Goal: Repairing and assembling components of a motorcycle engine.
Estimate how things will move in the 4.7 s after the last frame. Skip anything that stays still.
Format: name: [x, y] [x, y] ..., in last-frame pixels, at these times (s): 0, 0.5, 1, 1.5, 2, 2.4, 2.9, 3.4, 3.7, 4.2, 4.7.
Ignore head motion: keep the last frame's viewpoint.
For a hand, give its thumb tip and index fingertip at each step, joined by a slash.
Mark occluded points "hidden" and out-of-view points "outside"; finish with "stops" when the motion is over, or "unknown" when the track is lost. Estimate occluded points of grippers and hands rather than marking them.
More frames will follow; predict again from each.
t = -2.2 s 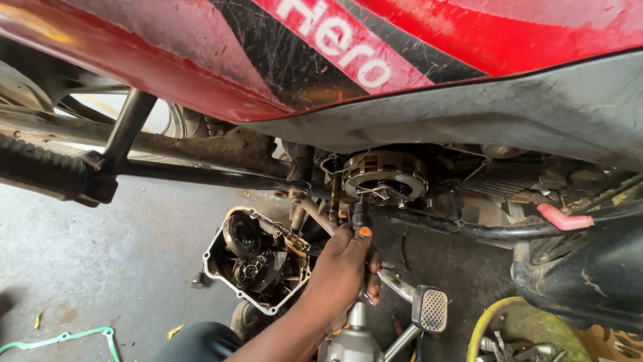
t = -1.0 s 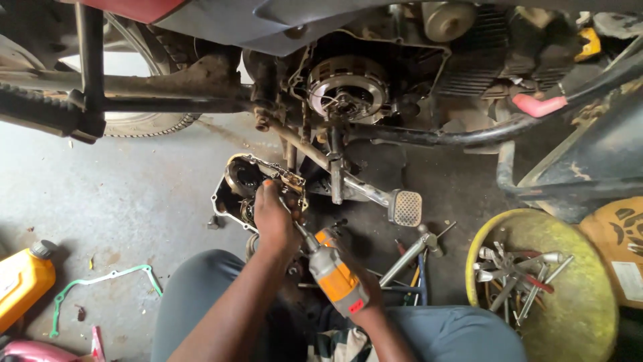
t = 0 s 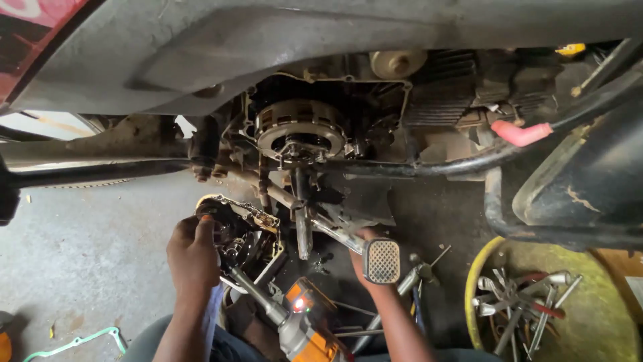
left hand: [206, 216]/[209, 217] [194, 212]/[201, 215] [223, 213]/[218, 208] [301, 168]/[284, 134] [313, 156]/[296, 163] [312, 169]/[293, 155] [314, 176]/[291, 152] [317, 152]/[290, 158] [313, 157]/[298, 160] [306, 160]/[288, 158] [310, 159]/[291, 163]
right hand: [348, 239]/[353, 236] [315, 196]/[321, 192] [359, 197]/[358, 198] [378, 180]/[370, 179] [334, 160]/[335, 156] [339, 157]/[342, 153] [347, 160]/[342, 167] [344, 161]/[340, 169] [348, 159]/[344, 165] [340, 161]/[338, 159] [339, 161]/[334, 160]

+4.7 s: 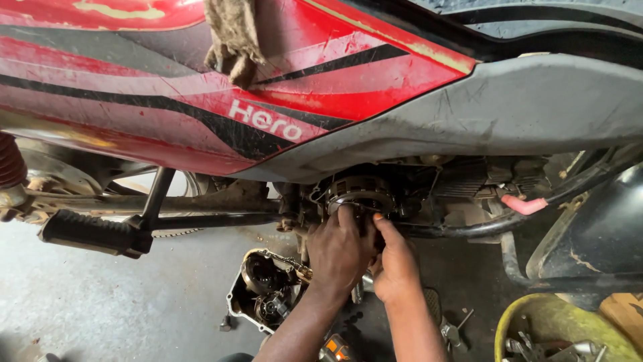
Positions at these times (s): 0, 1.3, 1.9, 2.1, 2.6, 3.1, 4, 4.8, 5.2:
metal clutch lifter plate with bearing: [360, 215] [365, 214] [357, 218] [362, 216] [371, 230] [372, 313] [304, 306] [307, 307] [312, 312]
left hand: [367, 217]/[351, 219] [370, 218]/[344, 209] [348, 223]/[328, 227] [344, 221]/[332, 229] [356, 232]/[338, 230] [349, 281]/[357, 283] [307, 286]/[309, 282] [308, 286]/[312, 282] [313, 289]/[311, 280]
right hand: [382, 219]/[375, 218] [381, 220]/[377, 218] [375, 220]/[375, 220] [376, 221]/[376, 221] [385, 233]/[387, 234] [386, 281]/[381, 277] [342, 317]/[342, 299] [343, 305]/[339, 301] [332, 312]/[344, 300]

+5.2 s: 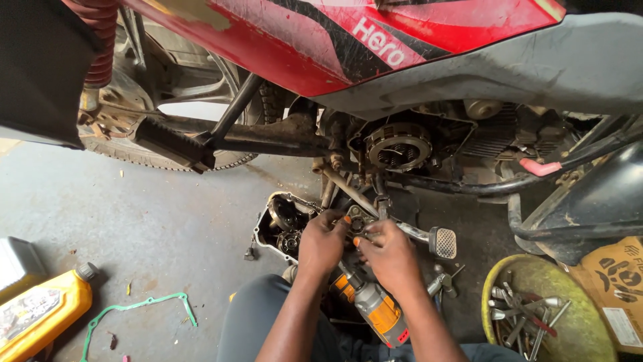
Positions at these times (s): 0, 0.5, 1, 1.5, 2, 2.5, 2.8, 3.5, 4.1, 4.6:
metal clutch lifter plate with bearing: [358, 221] [325, 211] [322, 208] [323, 210] [323, 209] [321, 209] [319, 207] [285, 209] [294, 221] hidden
bunch of dark clutch coil springs: [395, 156] [395, 156] [411, 195] [402, 194] [397, 183] [396, 196] [378, 189] [355, 220] hidden hidden
left hand: [344, 219]/[340, 215] [312, 204]/[319, 204] [310, 202]/[315, 202] [310, 203]/[317, 205] [311, 202]/[318, 204] [308, 202]/[316, 202] [306, 201]/[312, 203] [271, 198]/[271, 198] [293, 218]/[286, 214] [307, 229]/[301, 227]
right hand: [358, 240]/[368, 233] [417, 172]/[420, 172] [421, 178]/[418, 180] [410, 178]/[410, 180] [407, 148]/[402, 161] [409, 170]/[400, 172] [382, 154]/[381, 164] [358, 210]/[352, 203] [325, 227]/[317, 226] [345, 202]/[345, 197]

